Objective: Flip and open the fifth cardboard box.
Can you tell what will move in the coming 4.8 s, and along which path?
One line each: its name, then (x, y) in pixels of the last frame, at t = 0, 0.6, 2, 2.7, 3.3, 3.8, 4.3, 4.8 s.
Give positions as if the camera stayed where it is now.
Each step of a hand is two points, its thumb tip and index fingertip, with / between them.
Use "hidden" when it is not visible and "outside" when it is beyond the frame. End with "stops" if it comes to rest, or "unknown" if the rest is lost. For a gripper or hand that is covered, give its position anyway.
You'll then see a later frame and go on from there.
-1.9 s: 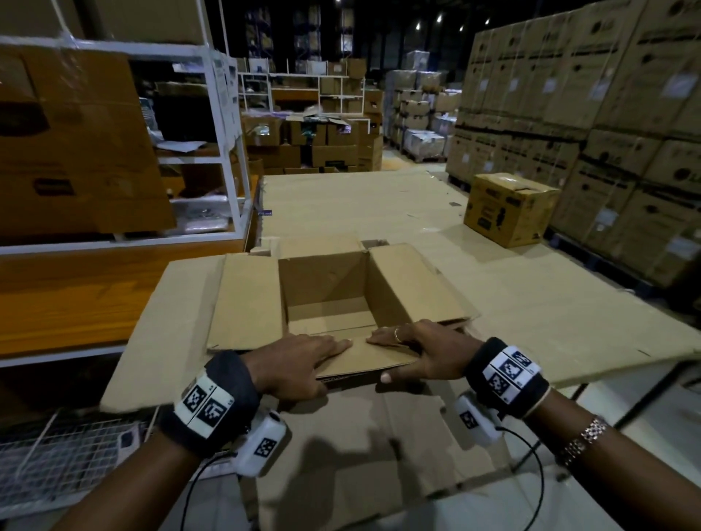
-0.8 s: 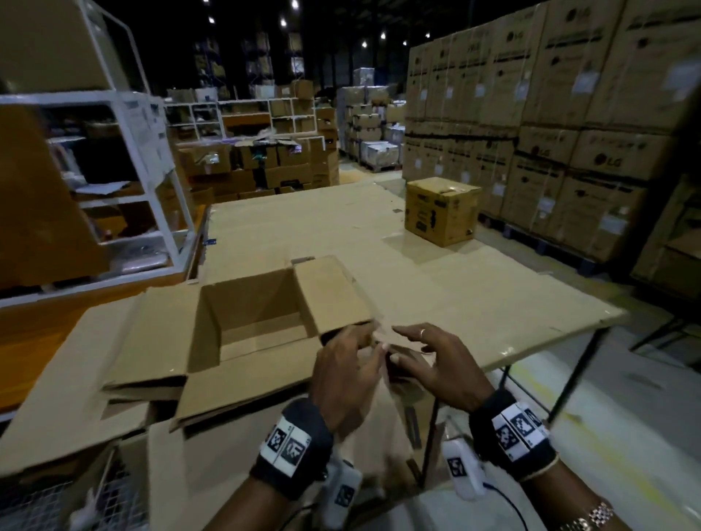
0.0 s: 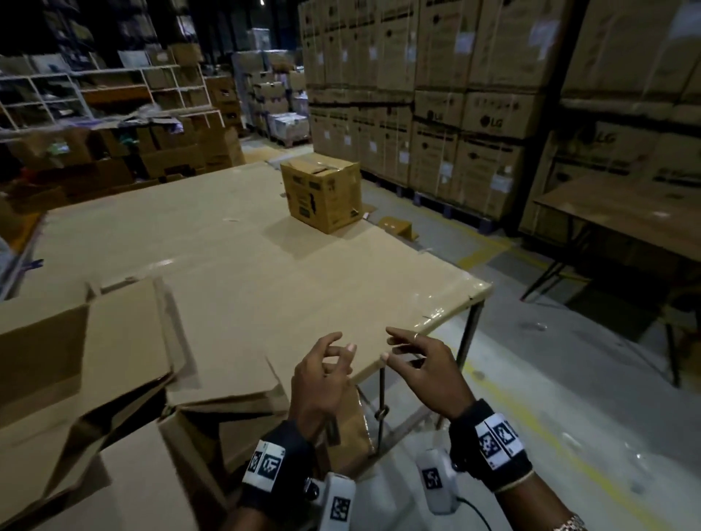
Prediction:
yellow-brown baby wash cardboard box: (322, 192) (322, 192) (329, 184) (339, 199) (363, 233) (367, 238) (373, 248) (360, 256)
left hand: (352, 343)/(345, 332) (339, 220)/(334, 222) (323, 166)/(323, 186) (327, 185)/(324, 183) (345, 217)/(334, 221) (360, 233)/(341, 243) (394, 303)/(375, 286) (376, 310)/(374, 305)
right hand: (384, 354)/(387, 327) (387, 218)/(391, 196) (349, 165)/(352, 175) (367, 169)/(369, 189) (398, 199)/(408, 223) (407, 217)/(415, 236) (444, 276)/(433, 261) (415, 291)/(417, 291)

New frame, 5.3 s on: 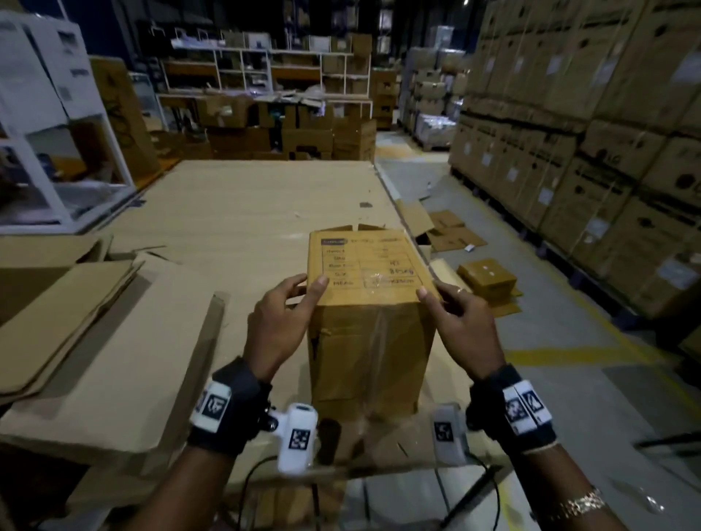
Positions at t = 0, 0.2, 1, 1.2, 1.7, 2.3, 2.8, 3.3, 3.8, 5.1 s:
yellow-brown baby wash cardboard box: (368, 317) (366, 315) (374, 334) (372, 360) (362, 341) (354, 341) (359, 334) (383, 327) (371, 331) (376, 322)
left hand: (322, 278)/(314, 272) (334, 283)/(328, 283) (328, 425)/(316, 358) (327, 443)/(316, 378) (319, 411)/(301, 359) (324, 350)/(328, 328) (344, 321)/(347, 310) (416, 268)/(440, 257) (412, 287)/(420, 292) (370, 293)/(365, 246)
right hand: (421, 291)/(424, 280) (404, 284)/(410, 285) (422, 421)/(420, 382) (413, 448)/(423, 409) (397, 403)/(404, 379) (371, 368)/(363, 355) (396, 348)/(398, 312) (447, 304)/(477, 284) (423, 305)/(421, 320) (386, 322)/(381, 307)

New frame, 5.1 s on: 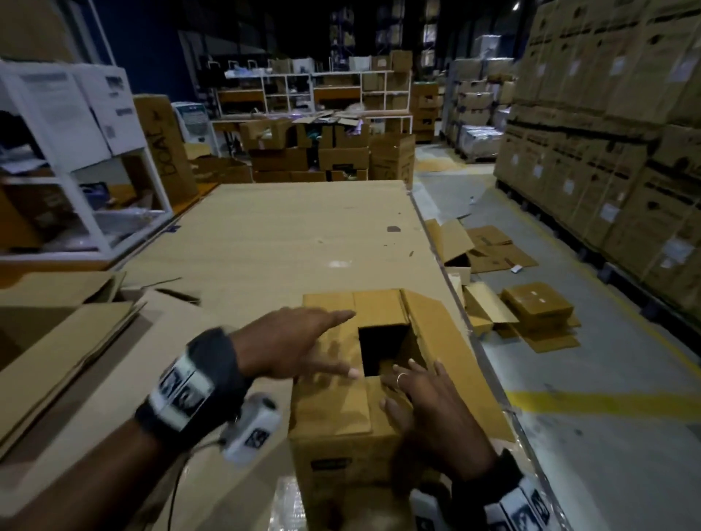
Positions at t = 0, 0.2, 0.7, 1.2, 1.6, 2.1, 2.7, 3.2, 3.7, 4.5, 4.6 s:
yellow-brown baby wash cardboard box: (367, 405) (360, 397) (336, 405) (350, 396) (350, 399) (348, 418) (340, 424) (345, 462) (358, 439) stops
left hand: (356, 374)/(359, 306) (353, 461)/(344, 352) (267, 405)/(211, 347) (288, 401)/(290, 399) (297, 381)/(280, 362) (291, 382)/(280, 367) (323, 385)/(313, 339) outside/(326, 500) (348, 452)/(346, 430) (325, 441)/(326, 446) (325, 445)/(326, 449)
right hand: (382, 403)/(379, 379) (366, 397)/(358, 372) (295, 367)/(265, 366) (296, 388)/(289, 378) (305, 360)/(294, 339) (299, 363)/(296, 326) (380, 403)/(381, 349) outside/(380, 489) (364, 453)/(353, 438) (401, 467)/(392, 433) (401, 464)/(391, 435)

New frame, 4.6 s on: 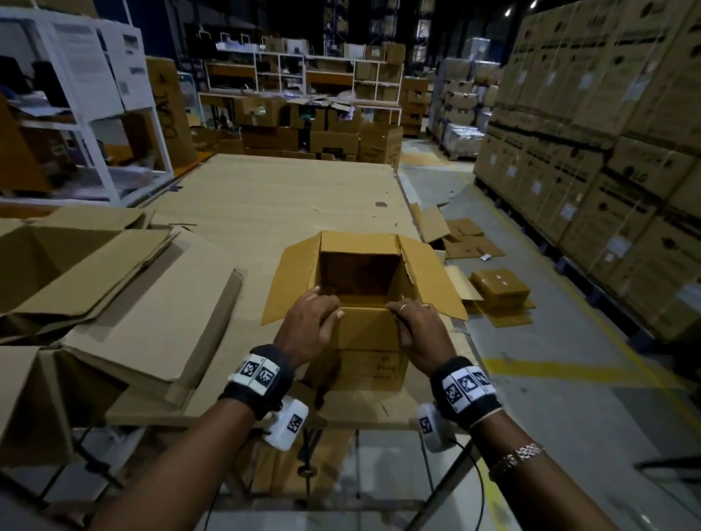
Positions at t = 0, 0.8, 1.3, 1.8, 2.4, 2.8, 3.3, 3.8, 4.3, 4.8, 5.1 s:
yellow-brown baby wash cardboard box: (361, 309) (354, 296) (361, 289) (366, 276) (370, 284) (371, 291) (360, 303) (359, 302) (362, 296) (371, 298) (359, 284)
left hand: (339, 311)/(340, 316) (308, 230)/(308, 231) (322, 229)/(317, 232) (340, 235)/(337, 210) (335, 239)/(341, 232) (334, 238)/(338, 232) (319, 250)/(311, 235) (295, 283)/(283, 263) (316, 277)/(313, 248) (320, 266)/(318, 240) (290, 258)/(286, 226)
right hand: (390, 327)/(384, 311) (362, 226)/(349, 227) (357, 264)/(354, 251) (362, 231)/(357, 220) (364, 235)/(354, 232) (390, 244)/(395, 243) (397, 254)/(393, 242) (430, 285)/(444, 279) (435, 261)/(433, 256) (428, 266)/(424, 256) (421, 252)/(419, 236)

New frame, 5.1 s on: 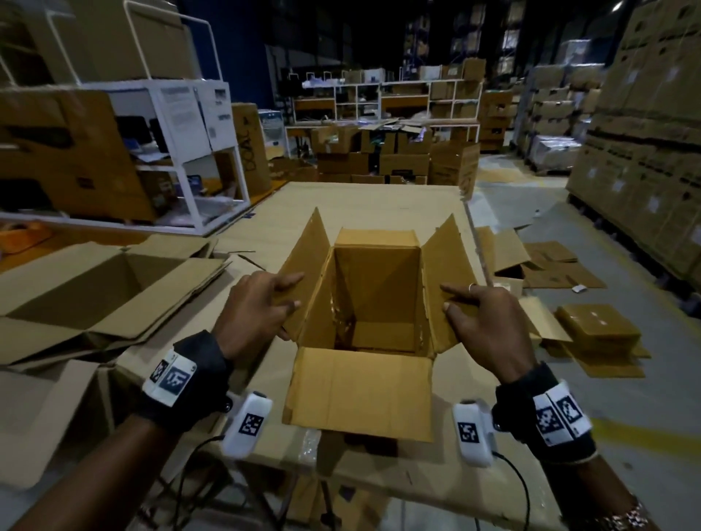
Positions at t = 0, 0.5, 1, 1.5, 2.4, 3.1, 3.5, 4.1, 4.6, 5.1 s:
yellow-brown baby wash cardboard box: (372, 334) (272, 287) (17, 270) outside outside outside outside (27, 284) (51, 283) (17, 282)
left hand: (300, 302)/(301, 268) (171, 269)/(163, 222) outside outside outside outside outside outside/(2, 252) outside/(4, 254) outside/(15, 282)
right hand: (447, 302)/(446, 282) (358, 267)/(363, 234) (119, 256)/(111, 218) (20, 224)/(17, 199) outside (19, 215)/(36, 199) (26, 210)/(53, 181) (71, 271)/(87, 232) (91, 284)/(131, 267) outside/(54, 285)

